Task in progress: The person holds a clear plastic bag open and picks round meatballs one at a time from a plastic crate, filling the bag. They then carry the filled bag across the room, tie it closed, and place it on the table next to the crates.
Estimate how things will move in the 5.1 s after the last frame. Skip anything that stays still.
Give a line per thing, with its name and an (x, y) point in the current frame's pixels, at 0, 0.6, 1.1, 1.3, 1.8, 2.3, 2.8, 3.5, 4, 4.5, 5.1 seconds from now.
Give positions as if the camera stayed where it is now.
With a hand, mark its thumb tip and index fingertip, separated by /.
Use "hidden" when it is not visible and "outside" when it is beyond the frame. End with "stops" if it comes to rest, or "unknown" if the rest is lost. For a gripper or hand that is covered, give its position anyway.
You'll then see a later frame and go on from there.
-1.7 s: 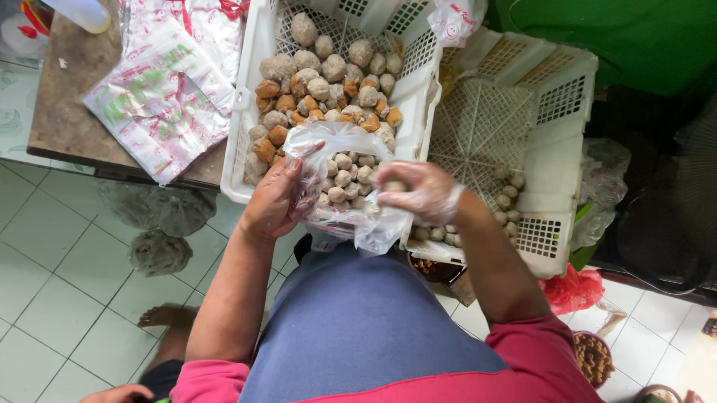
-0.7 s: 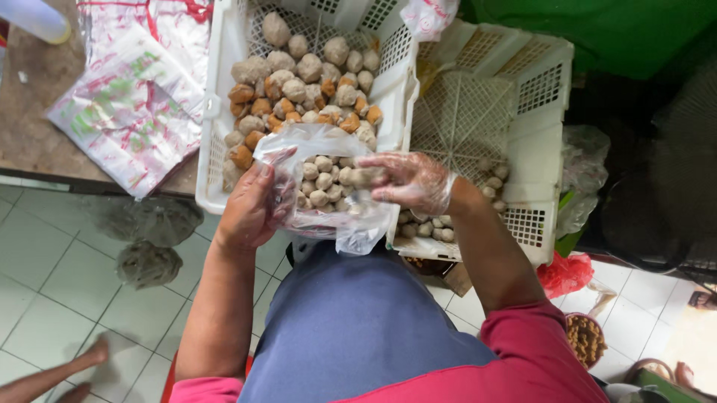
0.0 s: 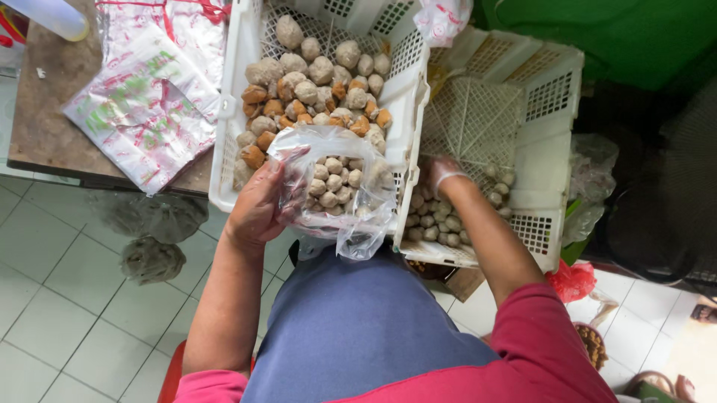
clear plastic bag: (334, 188) (335, 184) (367, 191) (352, 184) (334, 181) stops
left hand: (278, 162)/(302, 151) (296, 144)/(322, 140) (309, 175)/(328, 150) (316, 192)/(322, 151) (305, 177)/(309, 166) (304, 170)/(319, 160) (294, 179)/(308, 165) (292, 172)/(308, 155) (293, 173)/(311, 156) (285, 175)/(301, 157) (288, 174)/(304, 155)
right hand: (422, 181)/(417, 163) (352, 212)/(342, 164) (474, 180)/(475, 172) (491, 189)/(494, 180) (489, 203)/(482, 191) (373, 175)/(353, 178) (446, 193)/(444, 187) (410, 156)/(409, 141) (437, 199)/(434, 190) (431, 162)/(429, 147) (429, 198)/(433, 194)

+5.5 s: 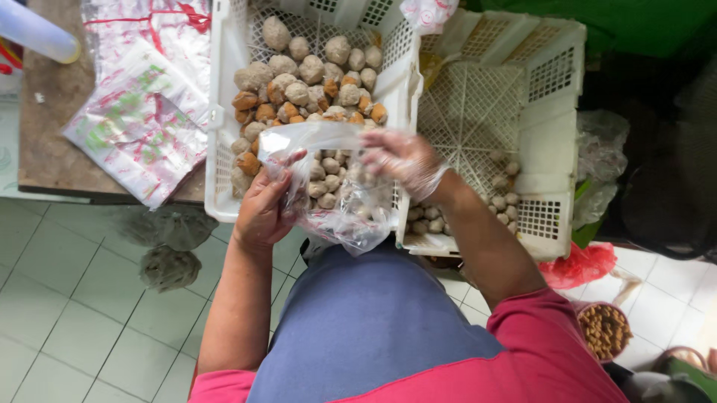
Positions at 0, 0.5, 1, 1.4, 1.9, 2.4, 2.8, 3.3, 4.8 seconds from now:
left hand: (286, 175)/(301, 153) (286, 179)/(302, 160) (279, 177)/(298, 157) (277, 177)/(296, 158) (269, 165)/(291, 148) (265, 168)/(288, 153) (267, 168)/(291, 152) (262, 175)/(284, 159) (268, 165)/(295, 148)
right hand: (382, 151)/(373, 137) (434, 187)/(433, 180) (396, 155)/(392, 140) (454, 199)/(446, 191) (380, 153)/(371, 135) (415, 159)/(413, 147) (364, 192)/(348, 164) (435, 198)/(429, 182) (381, 176)/(377, 170)

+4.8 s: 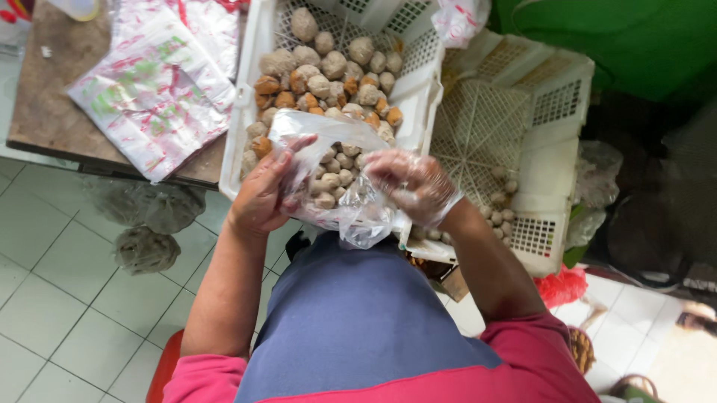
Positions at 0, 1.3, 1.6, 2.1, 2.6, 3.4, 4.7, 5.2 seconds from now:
clear plastic bag: (333, 177) (332, 182) (334, 184) (335, 182) (332, 182) (357, 184) (358, 187) (345, 184)
left hand: (285, 154)/(312, 141) (269, 167)/(295, 155) (272, 166)/(297, 153) (275, 161)/(302, 148) (277, 163)/(303, 150) (309, 161)/(336, 149) (294, 162)/(323, 149) (281, 167)/(307, 155)
right hand: (394, 180)/(390, 172) (502, 200)/(499, 188) (465, 192)/(463, 184) (414, 162)/(412, 149) (449, 214)/(443, 203) (426, 207)/(416, 186) (433, 192)/(430, 178) (443, 210)/(436, 196)

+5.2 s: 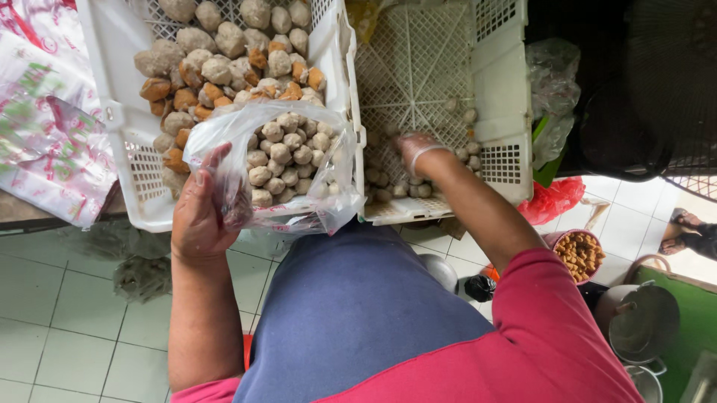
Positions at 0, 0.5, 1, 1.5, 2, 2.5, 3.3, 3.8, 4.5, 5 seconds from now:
left hand: (198, 170)/(229, 147) (208, 160)/(239, 137) (214, 163)/(245, 141) (200, 172)/(232, 151) (202, 172)/(232, 149) (218, 175)/(248, 153) (203, 177)/(233, 154) (203, 174)/(233, 151) (216, 174)/(242, 157) (213, 170)/(244, 147)
right hand: (409, 155)/(399, 143) (350, 125)/(338, 111) (393, 142)/(389, 132) (369, 118)/(366, 114) (367, 163)/(363, 153) (442, 103)/(444, 76) (344, 138)/(331, 124) (440, 127)/(438, 121) (414, 156)/(407, 144) (333, 195)/(328, 181)

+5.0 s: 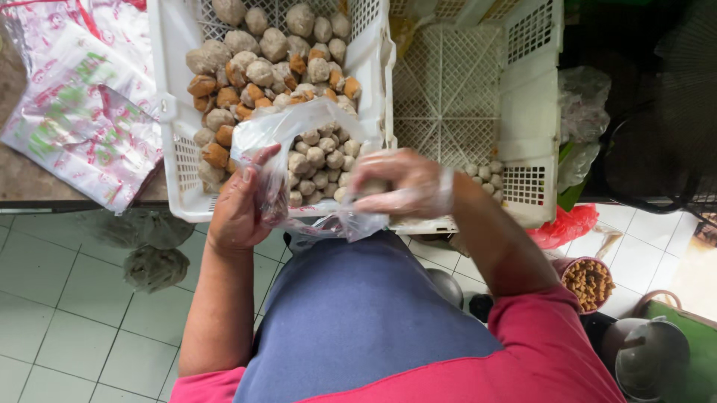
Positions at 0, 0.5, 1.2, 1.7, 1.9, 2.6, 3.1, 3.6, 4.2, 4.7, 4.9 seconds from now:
small round grey meatball: hidden hidden hidden hidden hidden hidden hidden hidden hidden (430, 122) (374, 152)
left hand: (247, 168)/(276, 148) (237, 176)/(269, 158) (234, 172)/(266, 153) (259, 163)/(289, 143) (265, 162)/(294, 141) (258, 162)/(288, 142) (256, 161)/(284, 142) (248, 168)/(278, 148) (257, 161)/(285, 141) (268, 159)/(298, 139) (266, 163)/(295, 141)
right hand: (361, 201)/(357, 188) (404, 187)/(396, 180) (370, 162)/(356, 142) (422, 183)/(423, 175) (426, 139)/(426, 140) (408, 180)/(404, 172) (381, 166)/(374, 149) (399, 198)/(393, 188) (398, 147)/(398, 139) (417, 132)/(415, 122) (378, 157)/(366, 135)

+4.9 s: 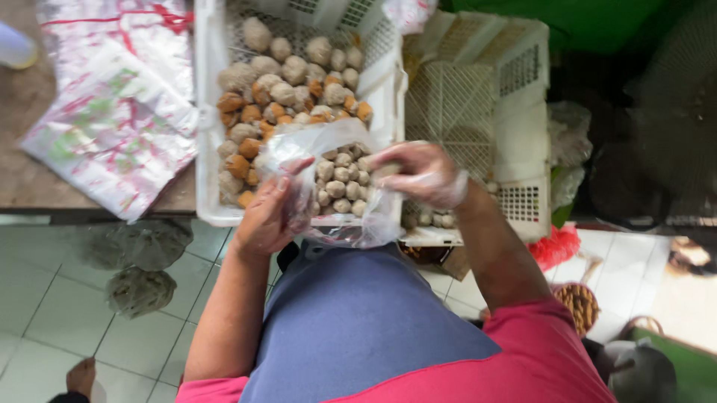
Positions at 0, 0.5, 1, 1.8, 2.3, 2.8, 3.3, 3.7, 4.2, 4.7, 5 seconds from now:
clear plastic bag: (334, 182) (333, 186) (328, 185) (327, 183) (319, 184) (327, 189) stops
left hand: (284, 178)/(311, 160) (281, 186)/(307, 168) (280, 180)/(307, 163) (292, 174)/(314, 152) (289, 170)/(316, 146) (283, 184)/(313, 166) (287, 179)/(315, 159) (288, 180)/(317, 160) (282, 180)/(310, 162) stops
right hand: (389, 176)/(377, 157) (424, 227)/(424, 217) (381, 182)/(369, 159) (446, 202)/(438, 185) (365, 167)/(358, 149) (423, 221)/(422, 209) (435, 199)/(428, 191) (407, 230)/(400, 221) (388, 199)/(378, 181) (424, 225)/(429, 222) (411, 205)/(408, 196)

